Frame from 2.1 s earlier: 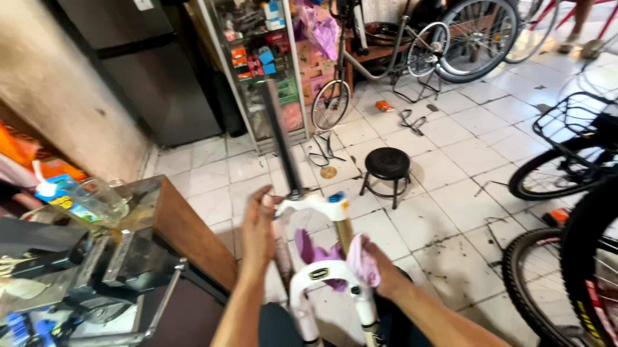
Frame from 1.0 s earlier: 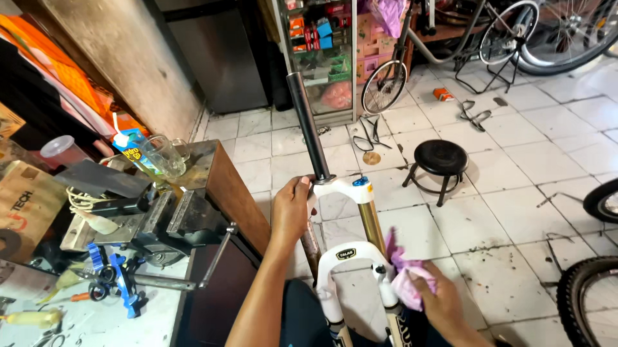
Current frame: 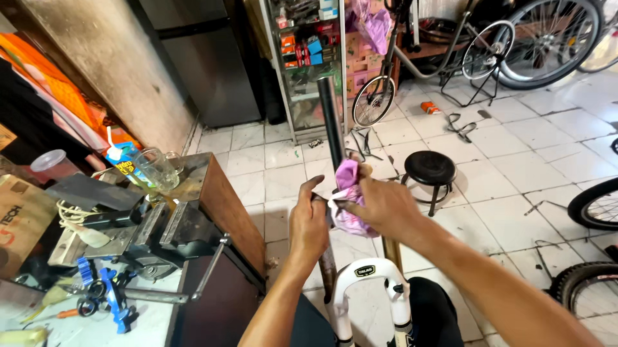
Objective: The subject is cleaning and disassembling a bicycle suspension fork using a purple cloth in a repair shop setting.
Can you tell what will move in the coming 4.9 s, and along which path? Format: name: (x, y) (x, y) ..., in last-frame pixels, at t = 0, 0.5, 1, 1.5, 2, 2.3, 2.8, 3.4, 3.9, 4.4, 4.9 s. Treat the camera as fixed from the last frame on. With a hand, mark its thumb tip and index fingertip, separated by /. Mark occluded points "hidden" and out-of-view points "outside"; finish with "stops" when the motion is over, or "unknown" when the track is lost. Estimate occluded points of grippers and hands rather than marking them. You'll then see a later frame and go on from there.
white bicycle suspension fork: (340, 207) (341, 205) (347, 202) (350, 207) (360, 205) (355, 201) (368, 196) (360, 196) (359, 197) (364, 201) (368, 203)
purple cloth: (350, 200) (360, 199) (401, 181) (356, 241) (363, 236) (340, 221) (353, 199) (332, 202) (335, 199) (346, 224) (326, 251)
left hand: (317, 201)/(322, 179) (319, 203)/(329, 186) (314, 201)/(327, 190) (314, 208)/(328, 192) (317, 199)/(311, 187) (303, 203)/(315, 196) (349, 212)/(341, 203) (338, 229)/(335, 205) (341, 210)/(325, 197) (336, 219)/(329, 202) (319, 249)/(333, 249)
right hand: (342, 202)/(358, 162) (351, 208)/(364, 193) (387, 206)/(395, 196) (359, 175)/(359, 187) (355, 175)/(348, 179) (399, 170)/(372, 176) (385, 193)/(370, 194) (383, 191)/(371, 192) (378, 194)/(366, 195) (388, 194)/(374, 194) (399, 194)/(384, 195)

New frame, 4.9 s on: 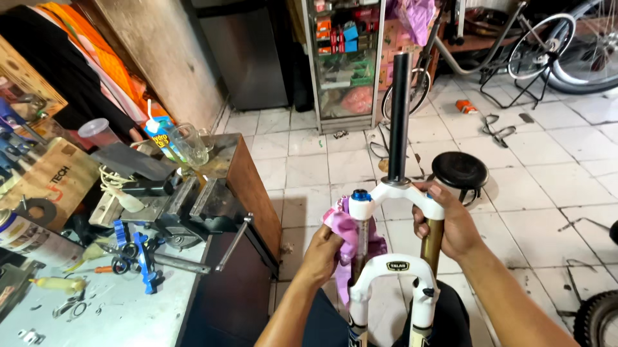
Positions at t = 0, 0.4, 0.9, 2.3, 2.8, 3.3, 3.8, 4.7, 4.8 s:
white bicycle suspension fork: (396, 193) (397, 185) (406, 189) (398, 198) (396, 194) (342, 192) (353, 189) stops
purple cloth: (348, 236) (360, 208) (377, 181) (411, 236) (434, 218) (378, 221) (390, 215) (396, 235) (394, 247)
left hand: (341, 234)/(355, 236) (376, 217)/(367, 220) (397, 189)/(369, 192) (386, 205)/(398, 207) (376, 191)/(390, 202) (340, 78)/(332, 93) (354, 85)/(349, 96) stops
right hand: (431, 186)/(413, 187) (431, 184)/(416, 182) (428, 188)/(413, 188) (468, 221)/(448, 225) (413, 201)/(419, 194) (374, 184)/(371, 184) (399, 201)/(395, 198) (393, 209)/(386, 203) (395, 210)/(387, 217)

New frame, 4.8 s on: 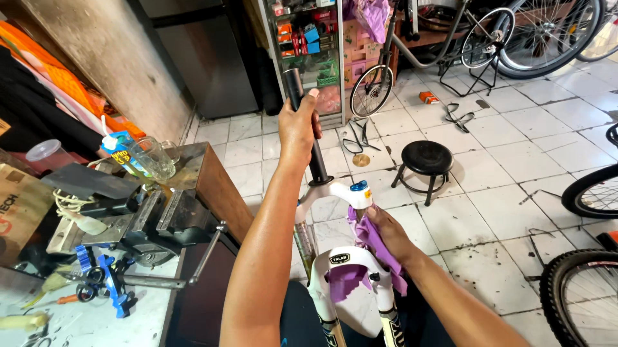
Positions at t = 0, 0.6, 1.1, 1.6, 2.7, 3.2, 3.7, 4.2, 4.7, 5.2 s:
white bicycle suspension fork: (326, 191) (319, 188) (321, 190) (364, 177) (326, 196) (340, 197) (355, 207) (350, 207) (383, 199) (416, 176)
purple cloth: (369, 247) (347, 199) (372, 270) (399, 269) (408, 302) (411, 304) (383, 246) (378, 243) (423, 240) (469, 229)
left hand: (314, 93)/(312, 104) (310, 96)/(307, 103) (302, 97)/(301, 104) (327, 59)/(333, 65) (295, 100)/(291, 123) (314, 93)/(311, 116) (335, 90)/(332, 117) (328, 96)/(327, 121) (370, 92)/(370, 119) (403, 84)/(399, 91)
right hand: (367, 211)/(360, 218) (352, 213)/(355, 181) (361, 235)/(352, 242) (380, 249)/(379, 240) (398, 300)/(394, 296) (408, 276)/(396, 277) (361, 208)/(362, 197) (352, 216)/(353, 207) (424, 217)/(417, 222) (439, 244)/(434, 231)

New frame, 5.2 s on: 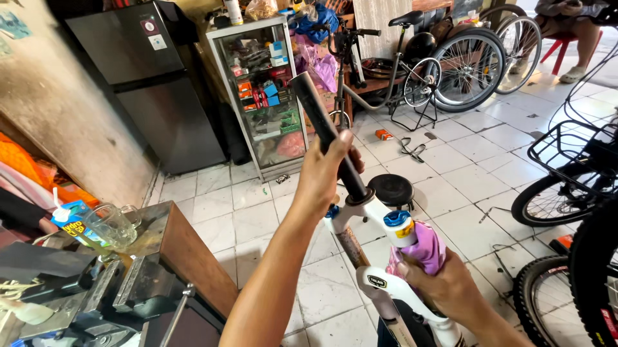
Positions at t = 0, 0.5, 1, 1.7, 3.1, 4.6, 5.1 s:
white bicycle suspension fork: (365, 210) (367, 201) (352, 202) (326, 216) (336, 205) (328, 217) (333, 215)
purple cloth: (421, 253) (412, 242) (384, 243) (385, 254) (379, 201) (352, 216) (362, 230)
left hand: (340, 134)/(339, 139) (369, 279)/(380, 264) (342, 299)/(329, 296) (316, 87)/(320, 95) (341, 88)/(341, 98) (330, 92)/(330, 102) (326, 90)/(324, 104)
right hand: (398, 271)/(393, 260) (401, 251)/(398, 238) (379, 238)/(376, 238) (377, 245)/(373, 243) (321, 222)/(327, 218) (355, 214)/(374, 222) (372, 231)/(384, 213)

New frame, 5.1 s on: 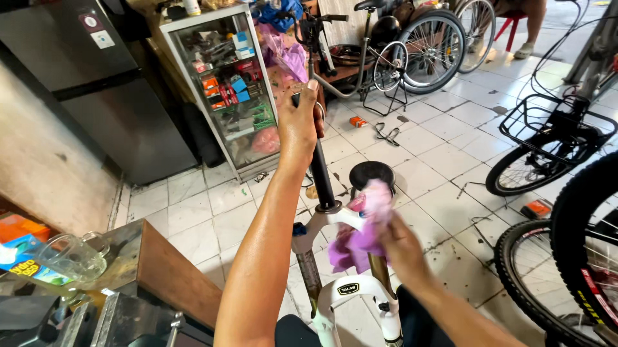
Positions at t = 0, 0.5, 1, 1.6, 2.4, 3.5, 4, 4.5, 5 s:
white bicycle suspension fork: (331, 218) (324, 219) (330, 216) (325, 221) (320, 219) (319, 218) (313, 213) (321, 215) (322, 212)
purple cloth: (362, 229) (353, 231) (363, 258) (363, 267) (378, 279) (372, 271) (392, 279) (359, 277) (373, 274)
left hand: (311, 81)/(310, 97) (300, 84)/(302, 98) (308, 84)/(307, 100) (297, 86)/(299, 96) (288, 88)/(287, 106) (286, 92)/(287, 102) (277, 98)/(279, 112) (293, 99)/(293, 107) (296, 96)/(296, 100)
right hand: (374, 229)/(382, 208) (360, 225)/(350, 216) (358, 252)/(362, 254) (368, 233)/(352, 243) (371, 279)/(359, 272) (359, 283)/(354, 273) (377, 285)/(370, 281) (360, 287)/(365, 271) (365, 287)/(363, 265)

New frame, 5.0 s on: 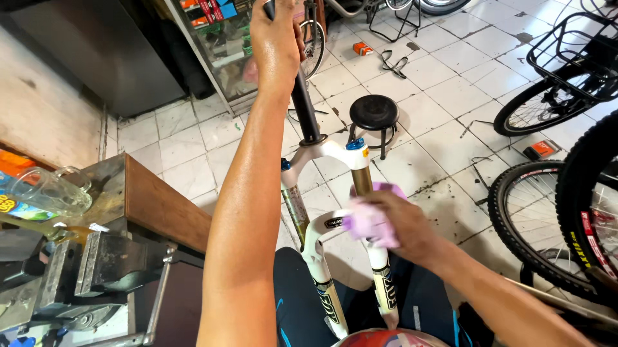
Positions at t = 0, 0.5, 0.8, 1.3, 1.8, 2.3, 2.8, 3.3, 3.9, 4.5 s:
purple cloth: (372, 218) (414, 226) (405, 230) (398, 242) (379, 248) (386, 249) (372, 216) (354, 214) (372, 240) (385, 268)
left hand: outside/(288, 2) (296, 13)/(293, 27) (282, 10)/(280, 20) outside/(285, 7) (265, 3)/(269, 12) (271, 8)/(269, 18) outside/(282, 7) outside/(276, 8) outside/(280, 6) outside
right hand: (362, 231)/(361, 209) (376, 265)/(367, 257) (379, 260)/(362, 252) (375, 245)/(377, 240) (376, 250)/(382, 246) (385, 244)/(390, 242) (369, 224)/(378, 221) (346, 230)/(351, 214) (381, 215)/(370, 226) (370, 272)/(380, 238)

